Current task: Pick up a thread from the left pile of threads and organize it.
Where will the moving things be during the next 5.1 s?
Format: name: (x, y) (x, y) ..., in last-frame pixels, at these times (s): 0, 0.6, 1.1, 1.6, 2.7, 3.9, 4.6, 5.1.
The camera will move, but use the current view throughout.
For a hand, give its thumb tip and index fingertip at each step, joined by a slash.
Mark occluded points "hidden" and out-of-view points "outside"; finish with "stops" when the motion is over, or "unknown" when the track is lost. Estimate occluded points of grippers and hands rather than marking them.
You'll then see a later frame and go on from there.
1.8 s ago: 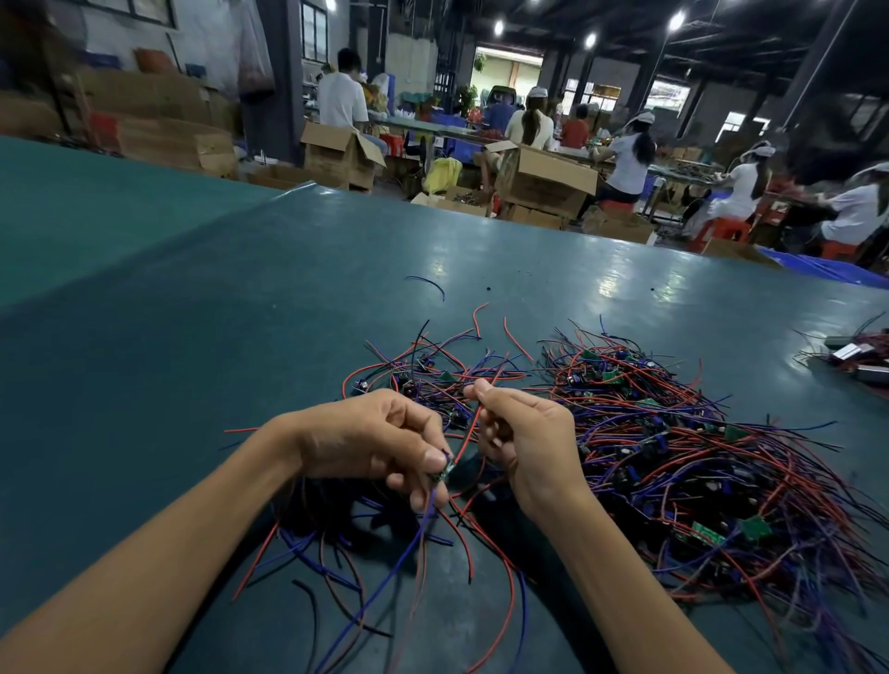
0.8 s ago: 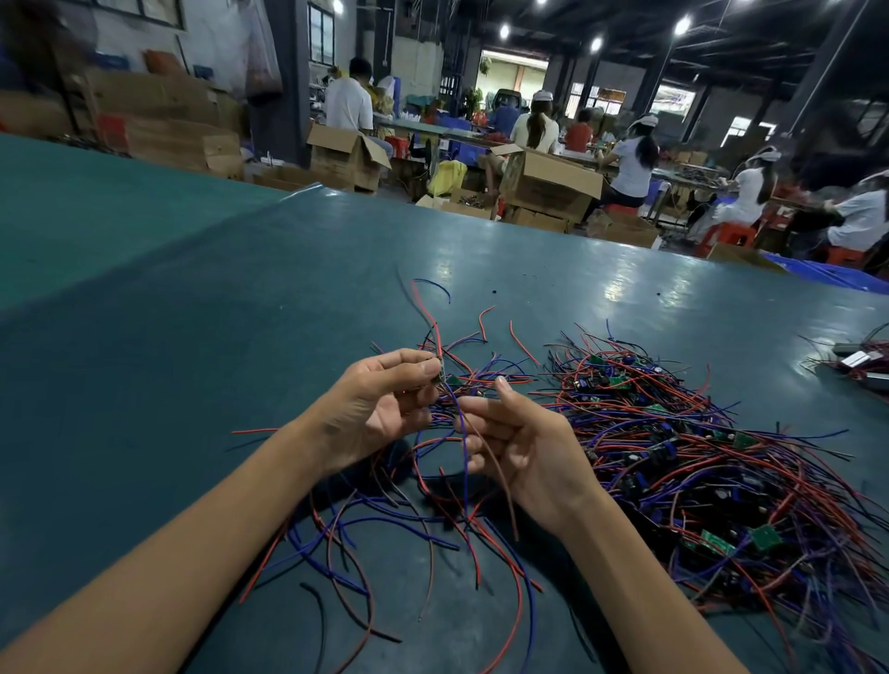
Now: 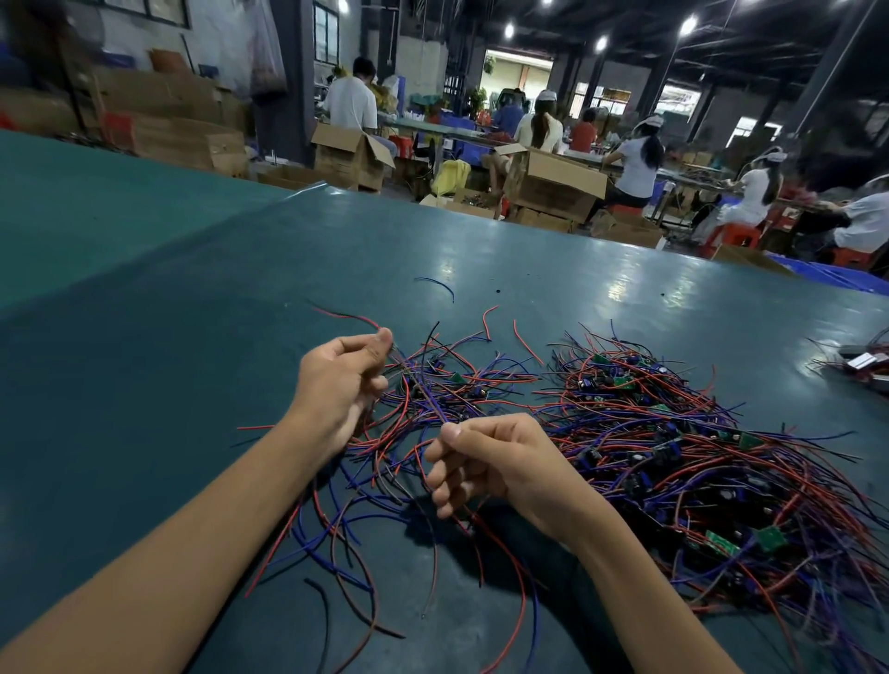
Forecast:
small circuit board with red and blue wires: (390, 350) (400, 334) (417, 350) (434, 360) (560, 323) hidden hidden hidden
small circuit board with red and blue wires: hidden hidden hidden hidden hidden hidden (457, 397) (463, 380)
left hand: (391, 332)/(383, 342) (393, 336)/(416, 326) (408, 358)/(441, 341) (435, 365)/(431, 356) (422, 385)/(437, 373) (464, 430)/(444, 419) (451, 409)/(469, 355) (434, 392)/(474, 348)
right hand: (441, 428)/(427, 459) (460, 402)/(425, 425) (456, 421)/(425, 424) (459, 409)/(425, 421) (584, 329)/(570, 327) (497, 419)/(486, 399) (488, 407)/(490, 395) (493, 397)/(499, 360)

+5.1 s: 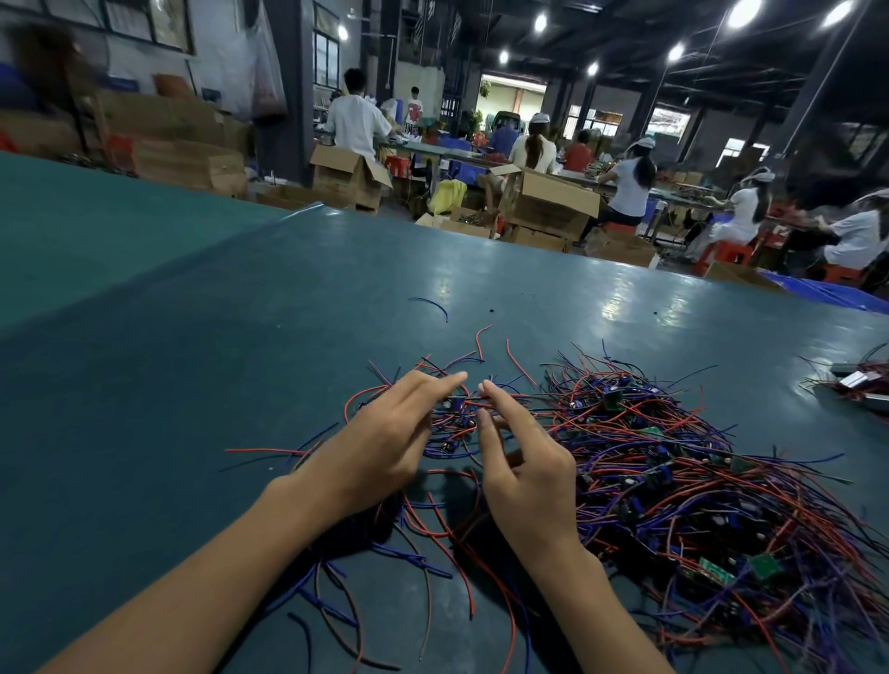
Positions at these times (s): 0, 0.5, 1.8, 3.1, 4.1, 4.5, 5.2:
small circuit board with red and blue wires: (453, 403) (461, 398) (449, 382) (557, 384) (509, 388) (515, 383) (523, 370)
left hand: (424, 416)/(463, 371) (452, 392)/(475, 417) (442, 396)/(459, 417) (447, 402)/(431, 445) (388, 357)/(375, 385) (402, 367)/(374, 396) (394, 404)/(414, 383)
right hand: (483, 420)/(488, 383) (493, 407)/(488, 410) (516, 390)/(482, 401) (556, 385)/(551, 400) (536, 396)/(520, 384) (540, 395)/(529, 382) (551, 382)/(536, 371)

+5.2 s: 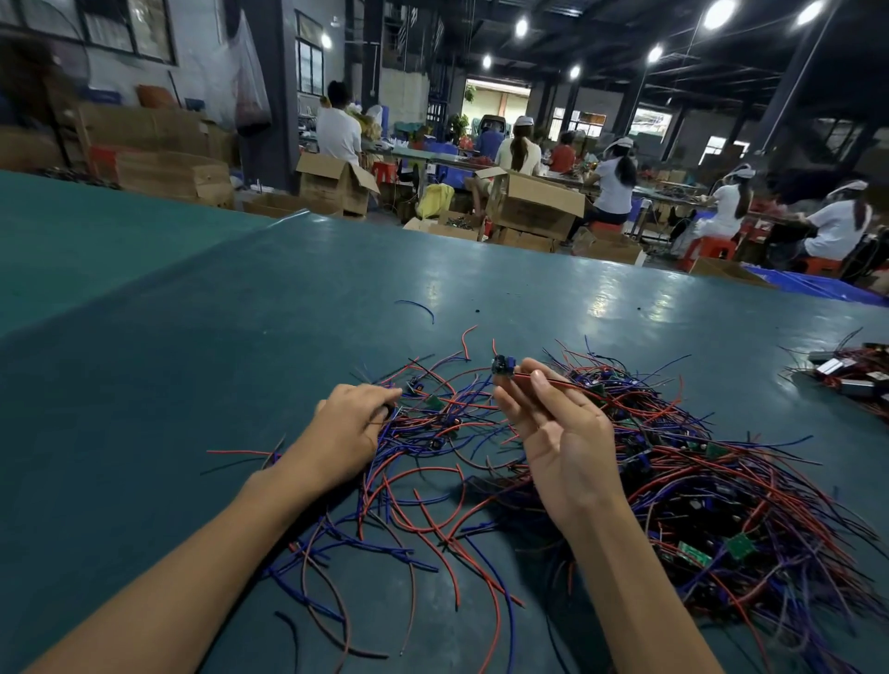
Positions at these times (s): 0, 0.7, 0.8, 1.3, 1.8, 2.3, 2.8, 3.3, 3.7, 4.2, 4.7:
small circuit board with red and blue wires: (503, 366) (514, 360) (522, 354) (640, 376) (703, 439) hidden hidden hidden hidden hidden hidden
small circuit board with red and blue wires: hidden hidden hidden (365, 387) (354, 334) (453, 380) (461, 436) (483, 443) (459, 426) (440, 389) (492, 409)
left hand: (381, 404)/(400, 383) (372, 411)/(375, 400) (368, 408)/(362, 406) (371, 393)/(367, 384) (364, 347)/(347, 328) (448, 368)/(468, 381) (458, 438)/(458, 447) (474, 443)/(481, 452) (453, 424)/(460, 450) (435, 392)/(446, 408) (470, 416)/(479, 394)
right hand: (530, 377)/(516, 366) (542, 373)/(531, 364) (546, 367)/(538, 359) (658, 376)/(671, 368) (706, 422)/(809, 430) (455, 407)/(480, 356) (457, 441)/(457, 429) (492, 420)/(490, 434) (551, 393)/(546, 401) (575, 397)/(577, 375) (483, 416)/(470, 425)

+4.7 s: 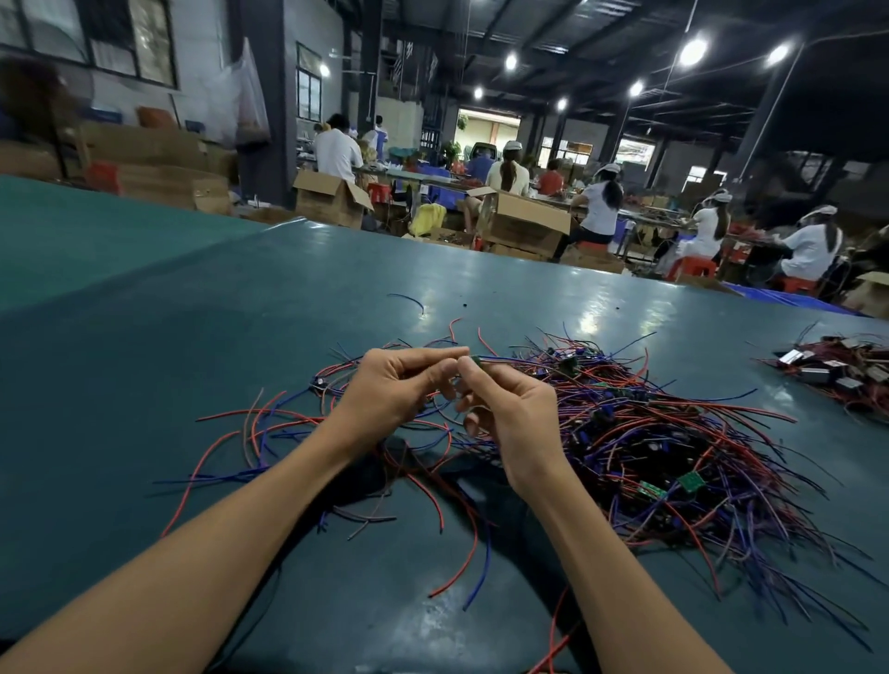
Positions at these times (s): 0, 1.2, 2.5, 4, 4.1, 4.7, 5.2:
small circuit board with red and blue wires: (472, 360) (513, 348) (504, 354) hidden hidden hidden hidden
small circuit board with red and black wires: hidden hidden hidden (389, 326) (378, 315) (400, 320) (446, 358)
left hand: (452, 366)/(460, 350) (398, 333)/(389, 355) (391, 340)/(384, 357) (396, 336)/(394, 316) (384, 329)/(379, 310) (409, 334)/(411, 322) (438, 360)/(456, 346)
right hand: (463, 364)/(452, 373) (525, 341)/(509, 345) (524, 346)/(512, 341) unknown

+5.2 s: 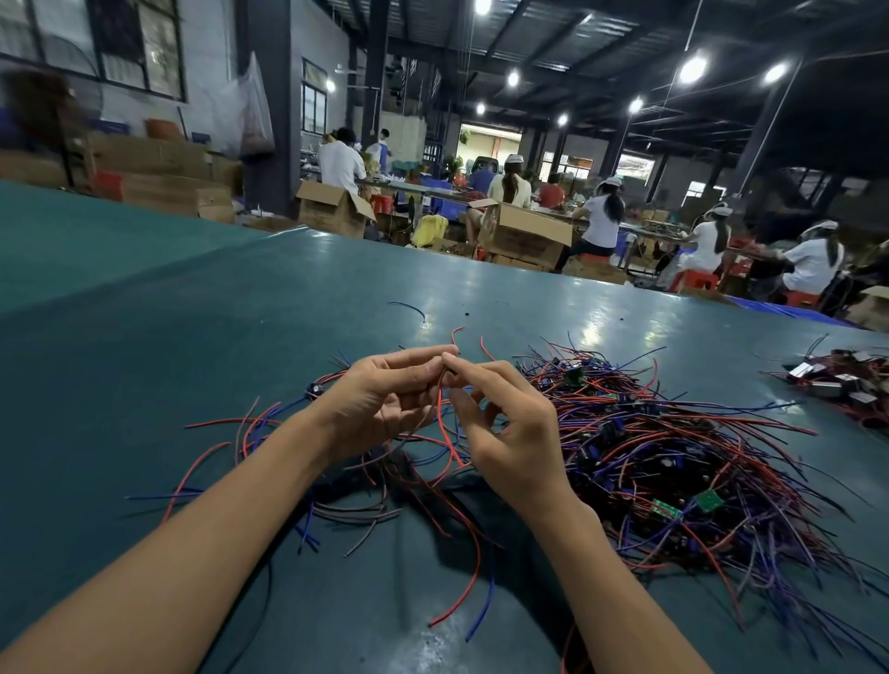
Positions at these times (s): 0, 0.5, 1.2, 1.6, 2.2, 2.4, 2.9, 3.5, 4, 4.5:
small circuit board with red and black wires: (447, 367) (461, 384) (485, 362) (488, 364) (628, 330) (650, 324) (637, 386) hidden hidden hidden
left hand: (440, 369)/(458, 354) (442, 393)/(467, 381) (409, 374)/(437, 334) (421, 354)/(431, 331) (418, 402)/(415, 388) (423, 396)/(421, 389) (432, 420)/(427, 403) (419, 398)/(420, 387) (398, 400)/(385, 394) (258, 491)/(211, 414)
right hand: (455, 390)/(451, 354) (474, 372)/(476, 372) (499, 362)/(497, 352) (503, 351)/(492, 360) (630, 313)/(634, 326) (653, 312)/(658, 323) (637, 380)/(639, 386) (533, 338)/(520, 319) (443, 438)/(437, 434) (443, 441)/(440, 436)

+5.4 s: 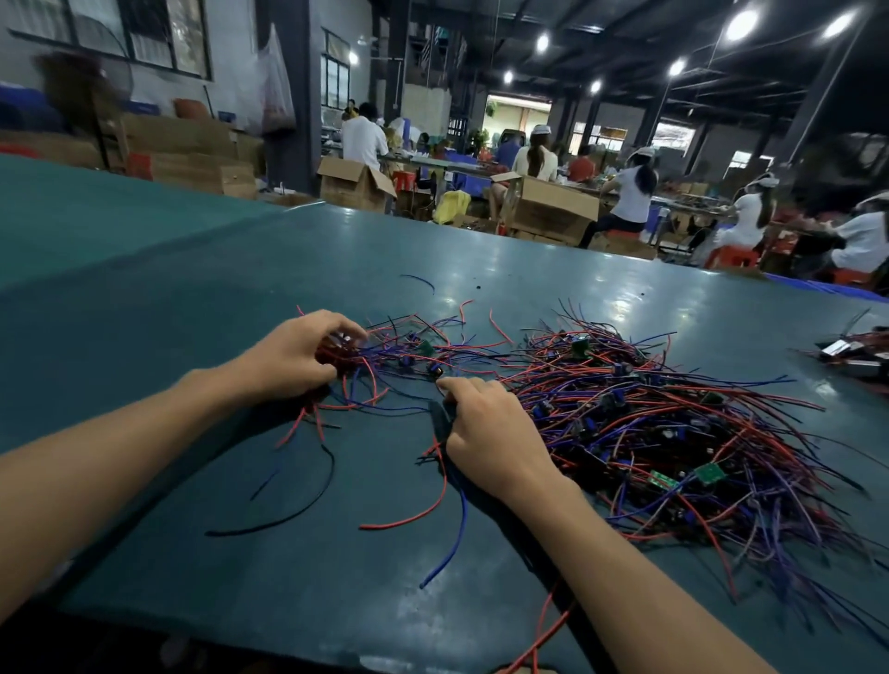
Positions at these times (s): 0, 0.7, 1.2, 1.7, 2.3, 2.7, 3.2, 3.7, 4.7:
small circuit board with red and blue wires: hidden hidden hidden (407, 331) (429, 318) (433, 309) (432, 311) (454, 337) (655, 247)
left hand: (320, 373)/(359, 342) (410, 358)/(399, 354) (407, 362)/(388, 346) (417, 339)/(408, 329) (423, 334)/(431, 299) (432, 324)/(429, 283) (431, 325)/(429, 303) (445, 341)/(448, 321) (423, 372)/(429, 345)
right hand: (461, 422)/(443, 377) (457, 425)/(442, 380) (456, 425)/(445, 382) (458, 424)/(443, 381) (462, 416)/(443, 373) (471, 404)/(466, 347) (476, 405)/(470, 343) (478, 363)/(476, 335) (662, 246)/(655, 253)

